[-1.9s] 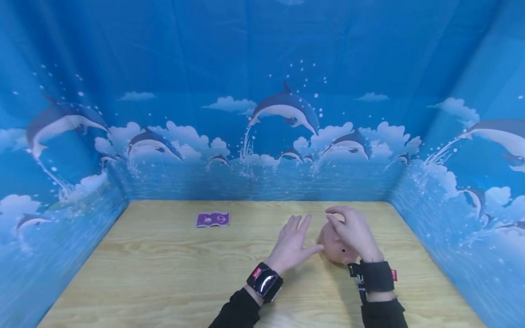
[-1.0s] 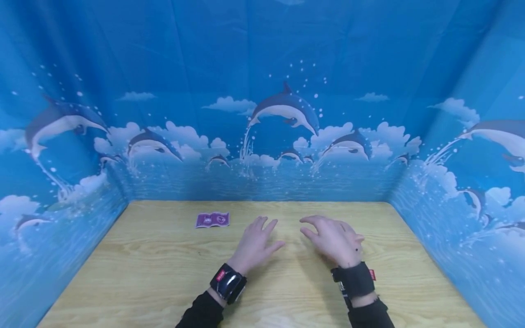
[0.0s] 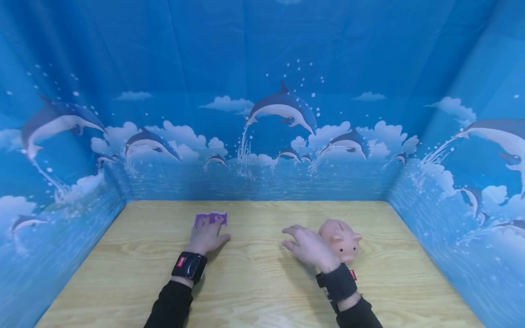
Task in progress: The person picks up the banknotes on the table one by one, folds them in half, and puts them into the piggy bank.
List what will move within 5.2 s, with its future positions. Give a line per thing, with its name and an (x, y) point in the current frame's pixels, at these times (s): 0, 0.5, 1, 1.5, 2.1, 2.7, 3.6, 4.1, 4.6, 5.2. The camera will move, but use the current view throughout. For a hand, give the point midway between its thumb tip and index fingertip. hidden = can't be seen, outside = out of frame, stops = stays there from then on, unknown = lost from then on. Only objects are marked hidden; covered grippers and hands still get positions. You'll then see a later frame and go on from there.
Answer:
purple banknote: (211, 218) (212, 218) (214, 226) (215, 234) (214, 234) (218, 224) (251, 221) (261, 222) (262, 219) (266, 222)
left hand: (225, 227) (221, 229) (217, 237) (210, 232) (207, 232) (217, 223) (248, 221) (257, 219) (260, 222) (265, 223)
right hand: (281, 237) (278, 240) (275, 242) (272, 243) (271, 244) (262, 239) (258, 221) (265, 218) stops

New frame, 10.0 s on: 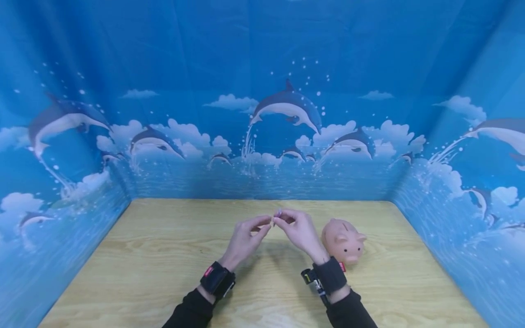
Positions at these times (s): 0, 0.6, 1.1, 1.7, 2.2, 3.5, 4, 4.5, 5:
purple banknote: (276, 218) (298, 220) (327, 214) (352, 213) (353, 219) (351, 217) (351, 218) (349, 219) (345, 221)
left hand: (270, 222) (270, 223) (282, 222) (309, 222) (332, 231) (349, 237) (349, 237) (346, 237) (348, 233)
right hand: (273, 219) (292, 224) (320, 218) (345, 217) (348, 222) stops

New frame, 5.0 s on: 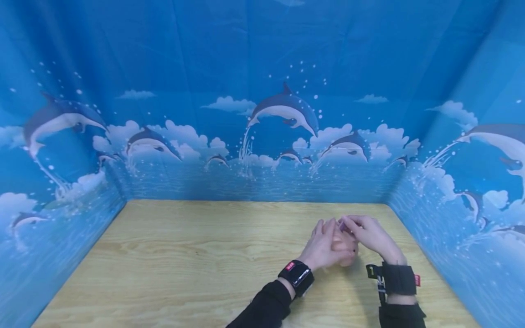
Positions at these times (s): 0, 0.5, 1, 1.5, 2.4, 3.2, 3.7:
left hand: (343, 234) (344, 236) (344, 237) (345, 238) (345, 238) (342, 236) (330, 229)

